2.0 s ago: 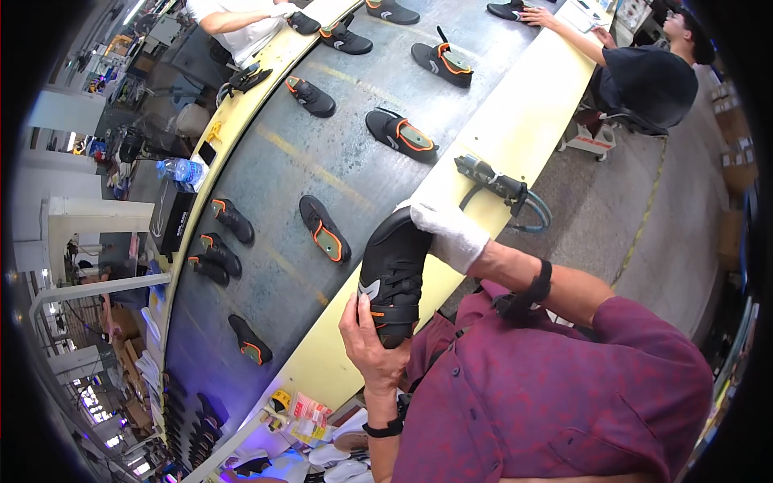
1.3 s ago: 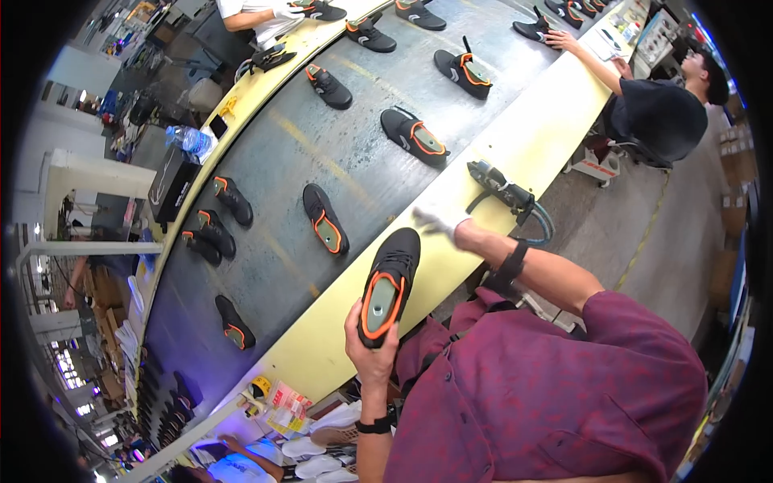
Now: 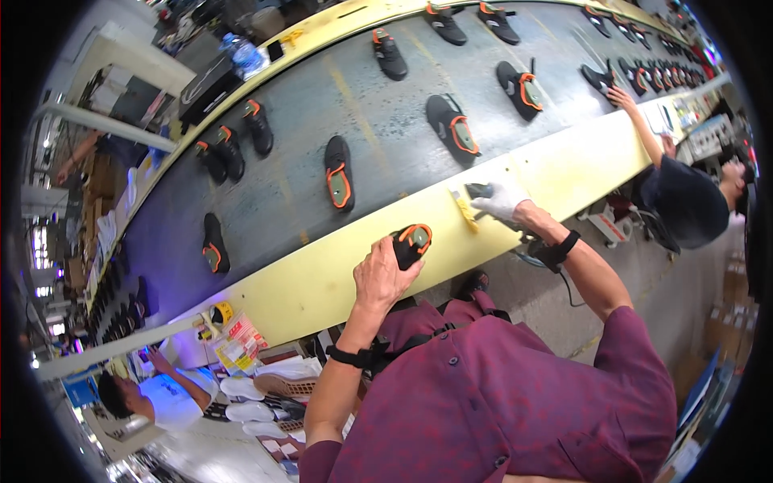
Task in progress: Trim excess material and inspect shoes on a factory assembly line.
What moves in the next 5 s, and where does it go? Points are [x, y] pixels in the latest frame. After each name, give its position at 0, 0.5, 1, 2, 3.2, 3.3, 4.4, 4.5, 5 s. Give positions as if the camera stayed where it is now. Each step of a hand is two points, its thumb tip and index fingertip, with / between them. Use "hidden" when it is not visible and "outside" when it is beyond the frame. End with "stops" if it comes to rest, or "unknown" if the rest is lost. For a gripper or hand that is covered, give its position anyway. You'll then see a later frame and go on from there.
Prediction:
black shoe with orange trim: [409, 245] [301, 252] [256, 205] [245, 235] stops
black shoe with orange trim: [339, 173] [339, 173] [339, 173] [391, 237] [403, 249] [403, 250] [392, 260] stops
left hand: [418, 261]/[389, 241] [301, 268]/[316, 270] [281, 224]/[259, 226] [387, 269]/[369, 244] [392, 275]/[383, 248] [394, 276]/[383, 249] [420, 274]/[416, 278] [418, 280]/[416, 282] [421, 281]/[415, 276]
right hand: [474, 206]/[484, 197] [488, 189]/[502, 188] [489, 196]/[501, 194] [464, 182]/[465, 171] [410, 267]/[398, 259] [409, 265]/[397, 257] [400, 266]/[394, 258] [401, 266]/[395, 258] [398, 269]/[397, 264]

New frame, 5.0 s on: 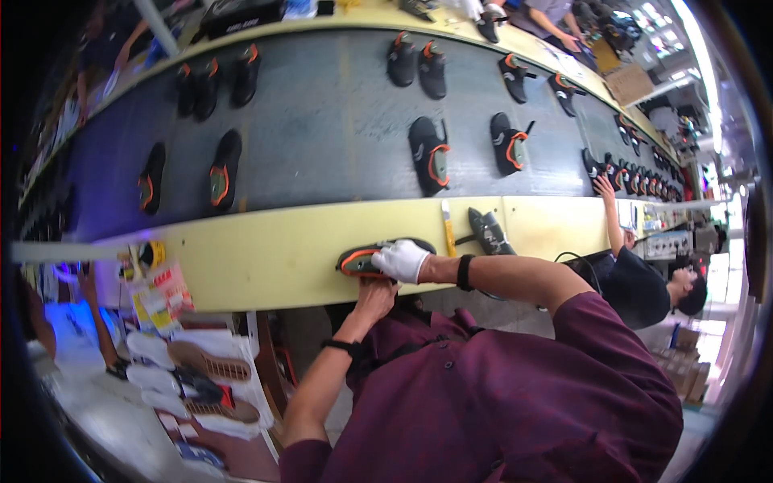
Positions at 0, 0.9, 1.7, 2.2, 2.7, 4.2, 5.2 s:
black shoe with orange trim: [382, 258] [406, 250] [389, 252] [394, 257] [397, 251] [396, 251] [390, 252]
yellow utility knife: [448, 229] [448, 229] [448, 229] [448, 229] [448, 229] [448, 233] [409, 258]
left hand: [398, 287]/[391, 280] [378, 272]/[382, 248] [383, 267]/[375, 248] [375, 268]/[374, 250] [374, 266]/[376, 241] stops
right hand: [384, 267]/[386, 261] [376, 265]/[375, 259] [384, 269]/[378, 260] [383, 273]/[376, 261] [399, 263]/[392, 278] [453, 247]/[460, 243] [433, 261]/[434, 259]

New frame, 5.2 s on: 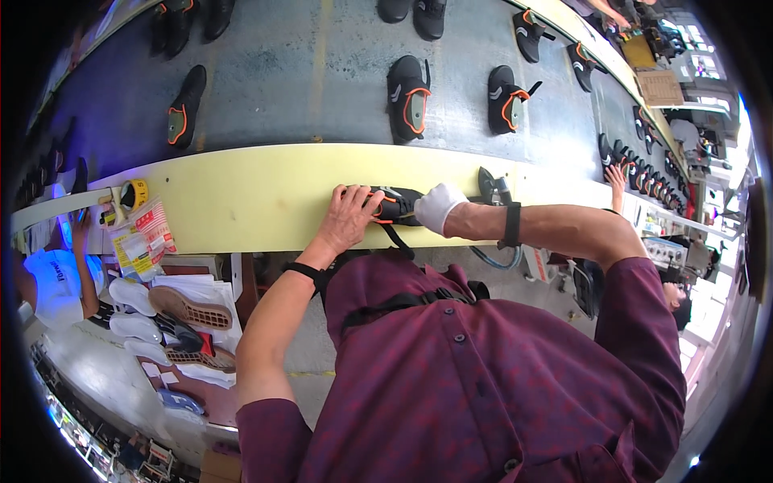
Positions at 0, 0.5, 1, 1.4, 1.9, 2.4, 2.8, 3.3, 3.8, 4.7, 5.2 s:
yellow utility knife: [408, 214] [415, 215] [418, 211] [411, 212] [412, 209] hidden hidden hidden [442, 232] hidden hidden
left hand: [370, 216]/[380, 193] [372, 217]/[382, 194] [372, 213]/[382, 189] [372, 213]/[384, 189] [374, 211]/[384, 187] [371, 210]/[382, 190] [377, 212]/[388, 191] [380, 212]/[388, 190] [386, 216]/[391, 188] stops
right hand: [434, 219]/[435, 217] [433, 223]/[435, 220] [425, 219]/[436, 213] [421, 218]/[431, 211] [427, 216]/[434, 210] [415, 225]/[419, 224] [418, 228]/[420, 226] [425, 227]/[425, 224] [454, 246]/[460, 245] [434, 217]/[431, 212] [422, 222]/[420, 218]

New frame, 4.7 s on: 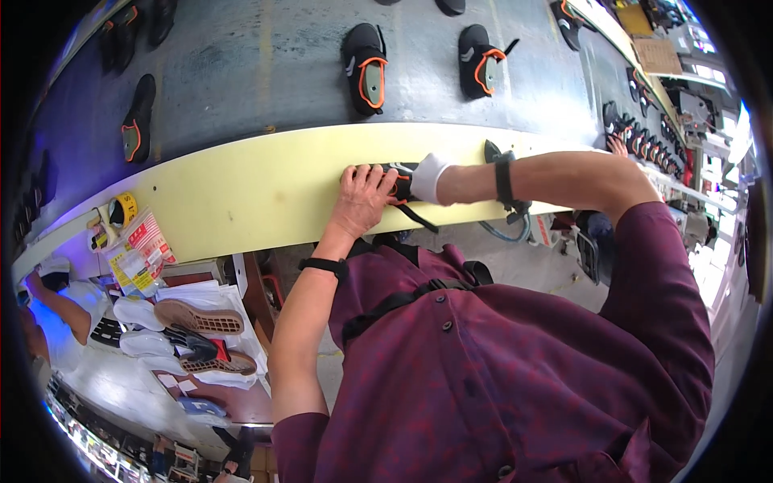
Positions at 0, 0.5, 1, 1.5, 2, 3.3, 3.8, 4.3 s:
black shoe with orange trim: [396, 182] [399, 180] [413, 180] [414, 180] [413, 175] [392, 201] [397, 218] [415, 246]
yellow utility knife: hidden hidden [465, 153] [456, 170] stops
left hand: [391, 197]/[394, 171] [391, 200]/[394, 174] [390, 194]/[395, 165] [393, 205]/[399, 167] [393, 195]/[394, 165] [388, 198]/[373, 206] [375, 214]/[372, 227] [409, 209]/[415, 229]
right hand: [440, 196]/[437, 191] [427, 202]/[426, 198] [464, 169]/[469, 172] [410, 222]/[409, 204] [394, 167]/[395, 161] [427, 164]/[434, 154] [434, 143]/[428, 146] [422, 180]/[397, 187]

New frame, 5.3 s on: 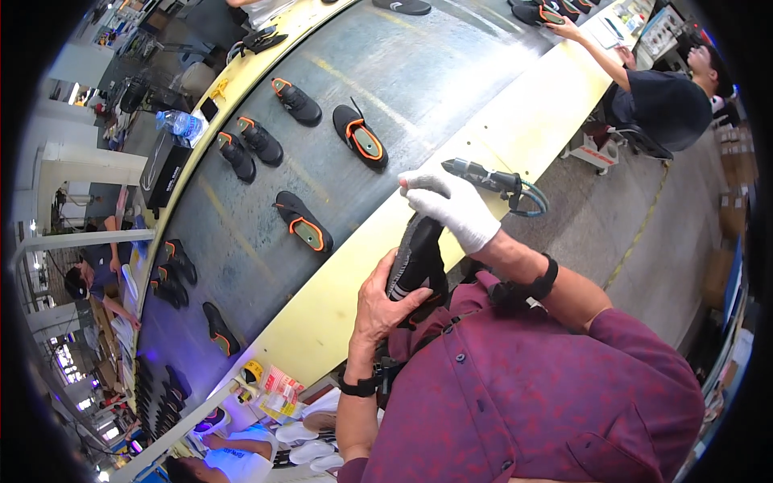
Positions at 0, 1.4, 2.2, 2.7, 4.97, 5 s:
black shoe with orange trim: [418, 256] [376, 249] [375, 276] [248, 270] [236, 292] [236, 292]
black shoe with orange trim: [303, 223] [303, 223] [303, 223] [303, 223] [389, 251] [387, 255]
left hand: [429, 290]/[400, 249] [352, 252]/[386, 237] [355, 270]/[385, 255] [249, 287]/[265, 272] [398, 277]/[385, 255] [399, 276]/[387, 254]
right hand: [409, 199]/[405, 185] [414, 203]/[408, 212] [380, 252]/[389, 253] [349, 261]/[358, 259] [422, 251]/[396, 248] [423, 249]/[398, 247]

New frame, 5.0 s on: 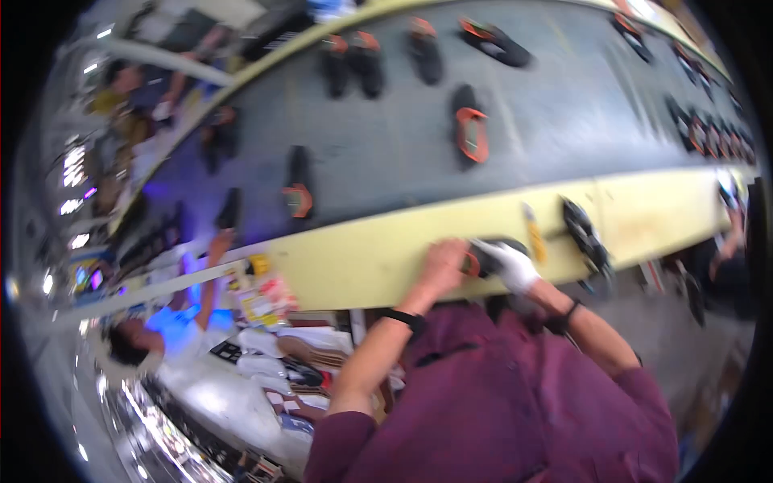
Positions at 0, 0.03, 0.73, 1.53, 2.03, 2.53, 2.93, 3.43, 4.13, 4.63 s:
yellow utility knife: [534, 234] [534, 234] [515, 222] hidden hidden hidden hidden hidden hidden hidden
left hand: [458, 272]/[461, 246] [460, 271]/[463, 247] [466, 271]/[466, 242] [468, 270]/[470, 240] [473, 253]/[468, 248] [468, 249]/[476, 247] [461, 248]/[463, 247] [455, 242]/[456, 241] [496, 278]/[491, 284] [486, 290]/[485, 277]
right hand: [495, 265]/[477, 248] [497, 264]/[479, 248] [519, 227]/[520, 224] [508, 258]/[509, 255] [495, 257]/[496, 251] [499, 259]/[499, 248] [481, 271]/[481, 254] [481, 271]/[471, 256] [482, 271]/[476, 261] [478, 272]/[475, 263]

